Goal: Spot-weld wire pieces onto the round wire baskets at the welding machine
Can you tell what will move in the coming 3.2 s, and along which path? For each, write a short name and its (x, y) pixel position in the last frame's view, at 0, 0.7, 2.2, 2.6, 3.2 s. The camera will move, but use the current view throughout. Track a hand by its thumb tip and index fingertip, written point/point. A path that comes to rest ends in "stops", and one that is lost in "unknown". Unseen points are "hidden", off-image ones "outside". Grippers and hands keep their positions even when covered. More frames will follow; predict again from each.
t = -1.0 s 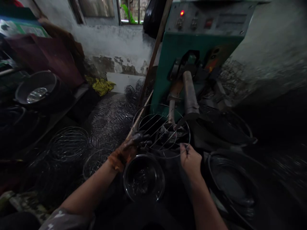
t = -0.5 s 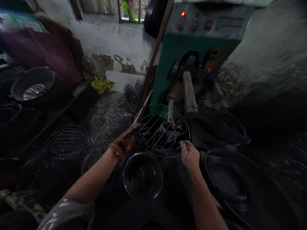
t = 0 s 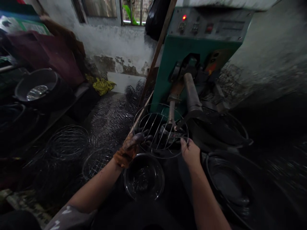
round wire basket: (161, 131) (162, 130) (164, 121) (164, 120) (163, 126)
right hand: (181, 140)/(179, 143) (180, 144)/(177, 146) (181, 132)/(179, 134) (167, 142)/(165, 144) (179, 141)/(175, 144)

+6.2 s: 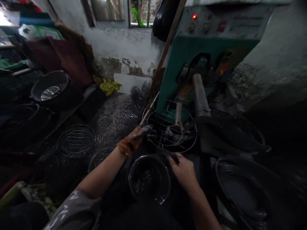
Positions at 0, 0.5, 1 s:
right hand: (169, 155)/(169, 157) (168, 156)/(170, 159) (165, 154)/(185, 145)

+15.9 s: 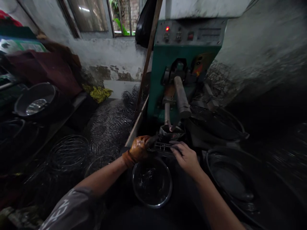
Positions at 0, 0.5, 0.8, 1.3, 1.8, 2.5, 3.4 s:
round wire basket: (161, 147) (162, 144) (163, 144) (166, 139) (167, 137) (167, 136) (167, 135)
left hand: (156, 153)/(157, 138) (156, 149)/(158, 142) (155, 146)/(156, 143) (158, 141)/(158, 139) (161, 142)/(161, 135) (162, 139)/(160, 134) (162, 138)/(162, 132)
right hand: (173, 148)/(170, 149) (174, 145)/(173, 147) (173, 145)/(173, 148) (174, 138)/(176, 142) (175, 134)/(176, 135) (175, 132)/(176, 134) (175, 131)/(177, 135)

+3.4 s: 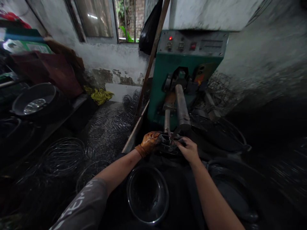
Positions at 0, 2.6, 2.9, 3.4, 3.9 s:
left hand: (161, 147)/(161, 140) (151, 146)/(151, 140) (151, 145)/(151, 140) (152, 146)/(152, 140) (165, 148)/(166, 133)
right hand: (175, 140)/(177, 144) (174, 140)/(175, 143) (173, 140)/(176, 144) (175, 140)/(176, 143) (184, 145)/(183, 145)

